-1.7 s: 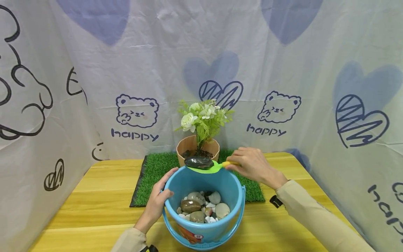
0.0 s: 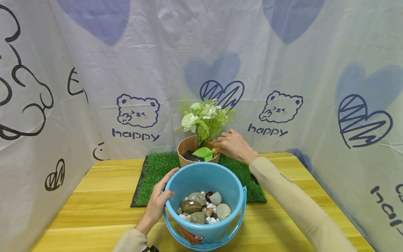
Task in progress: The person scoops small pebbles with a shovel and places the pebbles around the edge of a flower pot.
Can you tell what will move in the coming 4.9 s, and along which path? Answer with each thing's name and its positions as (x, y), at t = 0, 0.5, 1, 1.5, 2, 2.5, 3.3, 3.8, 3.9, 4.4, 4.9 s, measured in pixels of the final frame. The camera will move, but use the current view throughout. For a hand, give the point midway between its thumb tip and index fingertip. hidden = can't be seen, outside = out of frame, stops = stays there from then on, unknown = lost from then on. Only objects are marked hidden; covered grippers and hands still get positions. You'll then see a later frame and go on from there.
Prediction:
green toy shovel with yellow handle: (207, 153) (209, 150) (209, 149) (207, 149) (207, 153) (208, 153) (204, 164) (204, 173) (204, 173) (202, 180) (202, 183)
right hand: (213, 150) (217, 145) (218, 146) (218, 147) (219, 154) (219, 157) (217, 166) (219, 174) (219, 175) (218, 179) (219, 183)

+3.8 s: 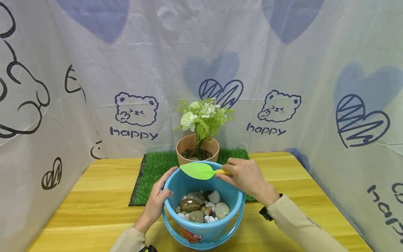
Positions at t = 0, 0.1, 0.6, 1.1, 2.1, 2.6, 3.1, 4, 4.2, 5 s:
green toy shovel with yellow handle: (203, 172) (203, 172) (201, 179) (201, 182) (201, 197) (206, 204) (205, 202) (206, 191) (206, 188) (203, 183)
beige-grey oval pebble: (195, 196) (195, 196) (195, 196) (195, 196) (195, 196) (195, 196) (195, 196) (197, 187) (196, 185) (189, 181)
right hand: (218, 173) (218, 174) (216, 178) (218, 182) (216, 189) (219, 194) (219, 192) (219, 185) (220, 185) (215, 179)

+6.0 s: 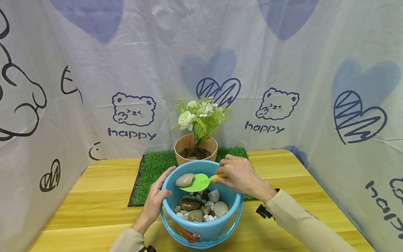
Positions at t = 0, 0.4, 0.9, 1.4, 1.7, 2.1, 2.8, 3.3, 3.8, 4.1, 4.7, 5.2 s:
green toy shovel with yellow handle: (201, 182) (201, 181) (202, 180) (203, 180) (204, 180) (205, 178) (209, 165) (211, 158) (213, 153) (214, 153) (214, 152) (213, 150)
beige-grey oval pebble: (185, 180) (184, 178) (186, 177) (187, 176) (188, 177) (190, 175) (195, 161) (197, 153) (201, 149) (202, 148) (204, 146) (205, 154)
right hand: (213, 178) (213, 177) (214, 176) (215, 176) (217, 176) (218, 175) (221, 164) (222, 157) (223, 154) stops

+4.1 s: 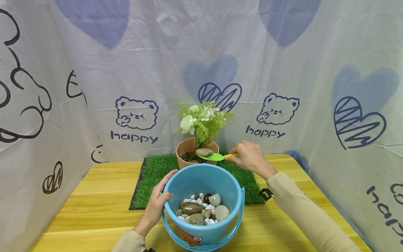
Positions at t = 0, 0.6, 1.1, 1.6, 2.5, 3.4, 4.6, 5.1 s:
green toy shovel with yellow handle: (215, 157) (215, 156) (214, 153) (214, 155) (210, 158) (202, 166) (199, 183) (201, 188)
right hand: (224, 157) (225, 157) (226, 157) (226, 158) (222, 161) (217, 169) (215, 181) (216, 185)

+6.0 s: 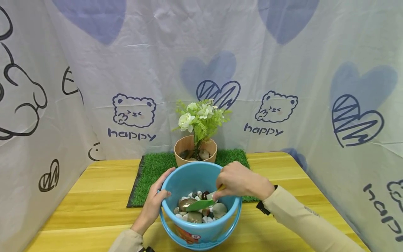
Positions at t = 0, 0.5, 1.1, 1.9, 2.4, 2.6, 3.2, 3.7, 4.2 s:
green toy shovel with yellow handle: (204, 204) (203, 196) (203, 189) (201, 185) stops
glossy brown oval pebble: (188, 204) (193, 193) (191, 189) (185, 183) (183, 179) stops
right hand: (217, 192) (215, 188) (213, 184) (211, 179) stops

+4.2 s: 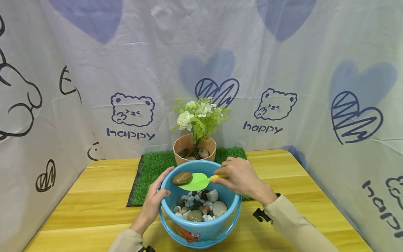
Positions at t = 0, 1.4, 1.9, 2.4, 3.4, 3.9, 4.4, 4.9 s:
green toy shovel with yellow handle: (200, 181) (206, 174) (209, 161) (210, 153) (205, 151) (204, 152) (206, 149) (205, 149)
glossy brown oval pebble: (183, 178) (193, 172) (196, 158) (197, 150) (194, 152) (185, 155) stops
right hand: (212, 177) (219, 170) (220, 159) (218, 152) (211, 148) (210, 148) (215, 145) (216, 146)

